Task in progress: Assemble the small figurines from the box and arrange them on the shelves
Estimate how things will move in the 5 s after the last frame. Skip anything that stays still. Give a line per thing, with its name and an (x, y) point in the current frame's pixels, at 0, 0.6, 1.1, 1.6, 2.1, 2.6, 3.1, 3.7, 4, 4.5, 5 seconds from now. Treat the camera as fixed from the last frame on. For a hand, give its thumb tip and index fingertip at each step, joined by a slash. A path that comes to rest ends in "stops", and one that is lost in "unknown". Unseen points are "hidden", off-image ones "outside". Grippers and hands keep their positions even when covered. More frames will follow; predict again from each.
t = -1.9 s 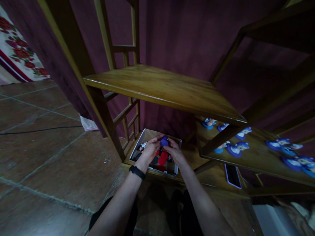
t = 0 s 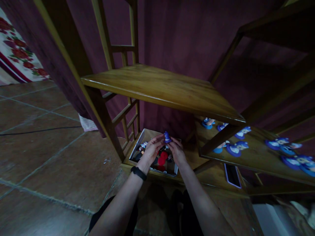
small purple and white figurine with round base: (167, 138) (166, 137) (164, 139) (163, 140) (164, 140) (164, 141) (168, 141) (171, 142) (171, 143) (171, 143) (165, 142)
left hand: (163, 142)/(164, 135) (162, 141)/(162, 135) (164, 142)/(163, 137) (164, 143)/(162, 139) (167, 146)/(165, 138) (166, 147)/(165, 139) (163, 150)/(167, 141) (163, 151)/(169, 141) (163, 151)/(169, 141) (163, 151)/(169, 142) (163, 148)/(165, 141)
right hand: (171, 142)/(171, 138) (169, 142)/(169, 137) (168, 143)/(167, 140) (167, 143)/(167, 140) (167, 143)/(167, 140) (167, 143)/(166, 142) (165, 145)/(165, 142) (167, 146)/(168, 140) (167, 146)/(168, 140) (167, 147)/(168, 141) (167, 145)/(166, 142)

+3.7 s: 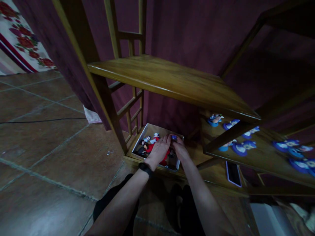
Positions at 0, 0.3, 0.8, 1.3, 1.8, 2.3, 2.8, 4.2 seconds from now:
small purple and white figurine with round base: (174, 138) (174, 138) (174, 139) (168, 137) (167, 137) (165, 136) (167, 136) (169, 137)
left hand: (165, 146)/(172, 136) (166, 146)/(172, 137) (166, 146)/(172, 138) (166, 143)/(168, 136) (168, 142)/(168, 137) (168, 141)/(166, 137) (168, 139)/(167, 137) (166, 139)/(166, 135)

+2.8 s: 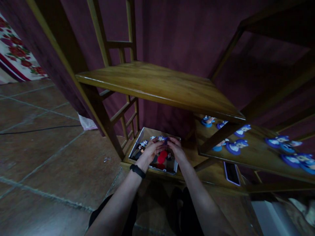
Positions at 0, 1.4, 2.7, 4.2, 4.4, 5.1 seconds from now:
left hand: (164, 143)/(163, 140) (163, 142)/(162, 139) (166, 145)/(164, 135) (169, 148)/(166, 140) (169, 147)/(165, 141) (167, 146)/(162, 141)

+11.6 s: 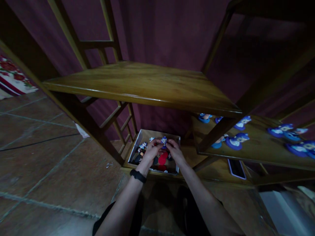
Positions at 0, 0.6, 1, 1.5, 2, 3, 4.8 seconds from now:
small purple and white figurine with round base: (164, 142) (163, 140) (164, 140) (163, 147) (167, 161) (169, 158) (167, 154)
left hand: (164, 144)/(162, 143) (165, 143)/(162, 140) (166, 143)/(164, 141) (165, 150)/(162, 148) (168, 164)/(165, 162) (172, 161)/(169, 159) (166, 155)/(165, 153)
right hand: (166, 143)/(165, 142) (165, 141)/(164, 139) (166, 142)/(165, 140) (166, 148)/(165, 146) (170, 161)/(168, 158) (171, 158)/(170, 156) (171, 154)/(169, 154)

